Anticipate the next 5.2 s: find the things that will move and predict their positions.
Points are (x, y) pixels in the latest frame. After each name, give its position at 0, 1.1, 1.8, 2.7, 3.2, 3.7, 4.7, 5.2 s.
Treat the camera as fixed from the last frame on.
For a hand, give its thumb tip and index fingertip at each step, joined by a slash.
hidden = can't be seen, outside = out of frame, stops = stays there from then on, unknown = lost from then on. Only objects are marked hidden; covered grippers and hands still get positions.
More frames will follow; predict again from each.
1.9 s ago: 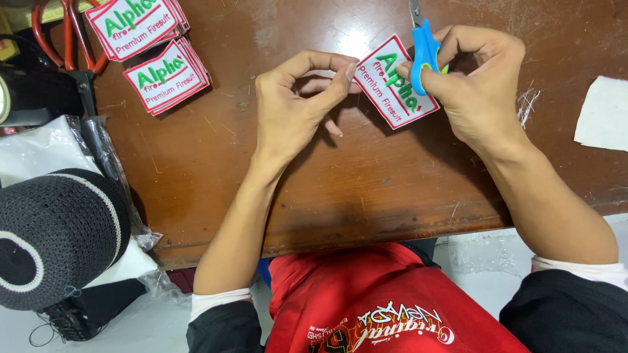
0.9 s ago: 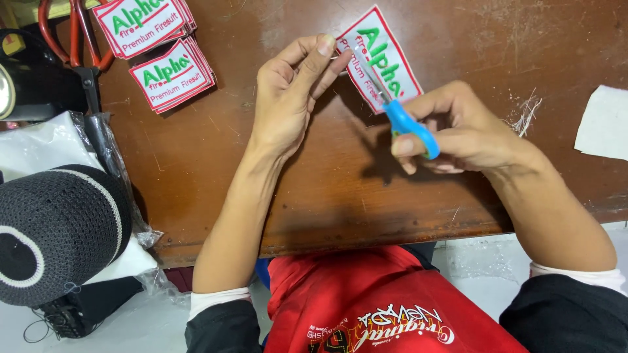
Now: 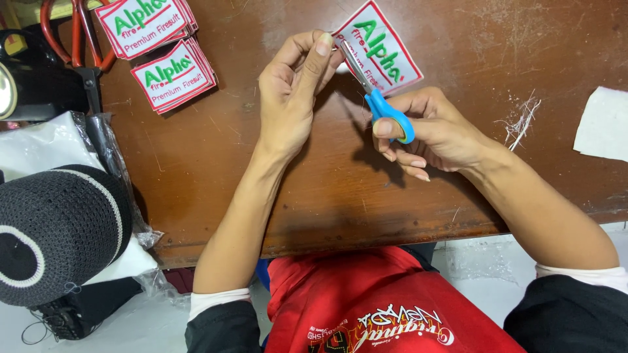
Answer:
red-bordered Alpha embroidered patch: (377, 50) (378, 49) (409, 68) (407, 98) (402, 99) (407, 97) (402, 96) (379, 62)
small blue-handled scissors: (377, 99) (382, 98) (452, 28) (425, 50) (421, 53) (423, 50) (425, 49) (385, 106)
left hand: (326, 47)/(332, 44) (323, 48)/(336, 41) (372, 84)/(376, 97) (372, 85)/(371, 78) (371, 86)/(364, 79) (371, 85)/(369, 78) (363, 84)/(361, 87) (328, 63)/(332, 67)
right hand: (378, 130)/(387, 150) (375, 138)/(391, 143) (418, 53)/(465, 74) (399, 80)/(439, 92) (398, 84)/(443, 96) (400, 81)/(443, 93) (401, 82)/(439, 91) (378, 147)/(401, 153)

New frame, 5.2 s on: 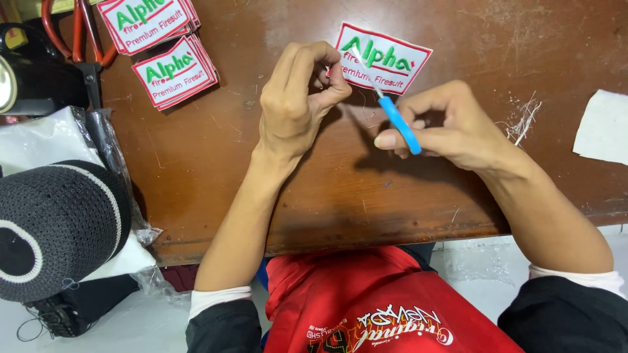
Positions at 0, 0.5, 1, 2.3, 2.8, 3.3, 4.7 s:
red-bordered Alpha embroidered patch: (382, 60) (380, 57) (361, 48) (397, 84) (384, 42) (382, 38) (380, 39)
small blue-handled scissors: (387, 104) (379, 102) (382, 103) (426, 52) (393, 102) (383, 104) (368, 103)
left hand: (330, 60)/(335, 64) (328, 60)/(332, 66) (322, 60)/(325, 58) (367, 83)/(370, 72) (344, 62)/(343, 45) (343, 64)/(342, 46) (335, 62)/(336, 56)
right hand: (379, 145)/(402, 151) (378, 134)/(389, 145) (381, 136)/(397, 147) (399, 81)/(442, 92) (395, 143)/(393, 145) (388, 137)/(393, 157) (357, 131)/(394, 123)

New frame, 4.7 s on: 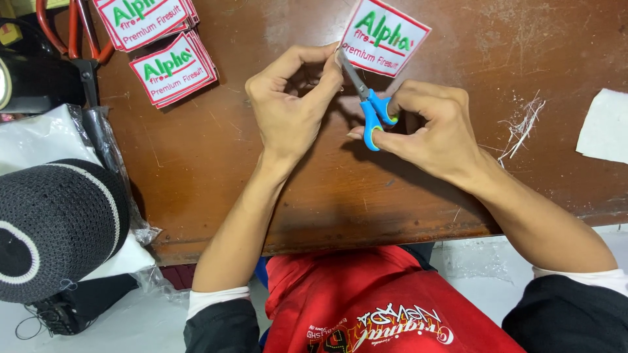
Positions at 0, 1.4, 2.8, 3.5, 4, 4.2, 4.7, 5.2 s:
red-bordered Alpha embroidered patch: (384, 37) (419, 101) (423, 102) (423, 105) (423, 107) (422, 109) (420, 106) (413, 95)
small blue-handled scissors: (370, 102) (427, 56) (432, 51) (419, 61) (416, 63) (414, 64) (420, 59) (425, 54)
left hand: (338, 60)/(339, 54) (382, 87)/(391, 66) (380, 91)/(392, 61) (383, 89)/(378, 85) (388, 99)/(385, 89) (387, 96)/(381, 88) (382, 88)/(379, 88) (369, 84)/(377, 85)
right hand: (358, 131)/(397, 122) (415, 86)/(451, 88) (427, 86)/(461, 89) (422, 93)/(457, 95) (422, 95)/(456, 97) (419, 96)/(452, 96) (410, 88)/(446, 92) (400, 84)/(442, 94)

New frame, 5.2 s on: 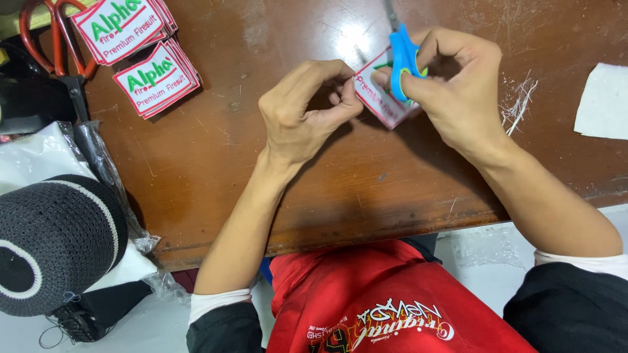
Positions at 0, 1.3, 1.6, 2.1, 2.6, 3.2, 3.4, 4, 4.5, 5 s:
red-bordered Alpha embroidered patch: (391, 87) (355, 37) (356, 38) (358, 36) (350, 32) (356, 31) (356, 31) (350, 26) (358, 33) (384, 66)
small blue-handled scissors: (400, 44) (359, 101) (360, 104) (361, 101) (360, 98) (361, 100) (362, 100) (360, 97) (356, 98) (416, 42)
left hand: (344, 80)/(350, 81) (305, 56)/(306, 57) (304, 57)/(305, 57) (306, 58)/(307, 58) (309, 56)/(305, 59) (305, 54)/(304, 55) (309, 55)/(305, 55) (310, 55)/(308, 54) (307, 54)/(302, 54) (346, 80)/(343, 74)
right hand: (378, 76)/(421, 84) (357, 136)/(380, 146) (358, 139)/(383, 149) (359, 136)/(375, 145) (362, 129)/(376, 143) (362, 135)/(372, 144) (363, 134)/(371, 143) (363, 129)/(374, 145) (353, 133)/(371, 140) (380, 65)/(428, 72)

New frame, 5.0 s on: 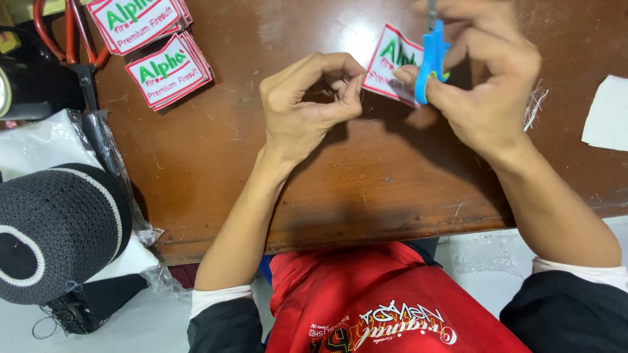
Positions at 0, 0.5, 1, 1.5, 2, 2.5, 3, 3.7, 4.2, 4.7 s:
red-bordered Alpha embroidered patch: (400, 67) (410, 75) (412, 74) (398, 81) (384, 74) (398, 75) (388, 81) (403, 73) (425, 60) (408, 79)
small blue-handled scissors: (433, 44) (430, 39) (429, 40) (415, 60) (399, 77) (412, 63) (400, 75) (423, 54) (458, 26) (428, 44)
left hand: (362, 79)/(359, 73) (357, 84)/(364, 59) (345, 50)/(348, 49) (379, 78)/(372, 66) (366, 78)/(365, 73) (378, 81)/(376, 74) (377, 75)/(375, 62) (381, 79)/(377, 71) (381, 79)/(367, 55) (369, 69)/(370, 63)
right hand: (396, 66)/(444, 75) (399, 71)/(446, 80) (401, 68)/(449, 79) (396, 78)/(436, 95) (402, 92)/(427, 104) (412, 83)/(435, 98) (406, 91)/(427, 103) (422, 78)/(443, 95) (427, 45)/(470, 72) (397, 68)/(448, 87)

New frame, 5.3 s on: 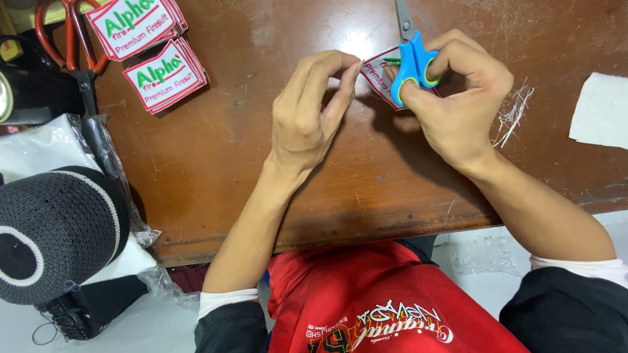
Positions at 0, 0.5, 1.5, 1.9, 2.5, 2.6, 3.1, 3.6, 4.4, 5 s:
red-bordered Alpha embroidered patch: (392, 77) (395, 78) (385, 70) (386, 49) (370, 40) (371, 44) (374, 54) (377, 66) (397, 60) (397, 59)
small blue-handled scissors: (411, 52) (416, 47) (401, 55) (407, 86) (363, 104) (365, 103) (366, 101) (426, 55) (423, 34) (429, 33)
left hand: (355, 69)/(351, 63) (333, 54)/(347, 58) (359, 87)/(348, 91) (327, 64)/(321, 75) (312, 56)/(308, 70) (314, 57)/(309, 69) (319, 61)/(315, 69) (330, 74)/(325, 82) (371, 175)/(373, 176) (328, 307)/(341, 298)
right hand: (413, 83)/(432, 91) (396, 67)/(432, 86) (405, 80)/(427, 86) (369, 121)/(412, 112) (366, 135)/(380, 150) (366, 132)/(381, 148) (367, 132)/(384, 142) (423, 65)/(451, 75) (422, 61)/(451, 71) (425, 63)/(448, 70)

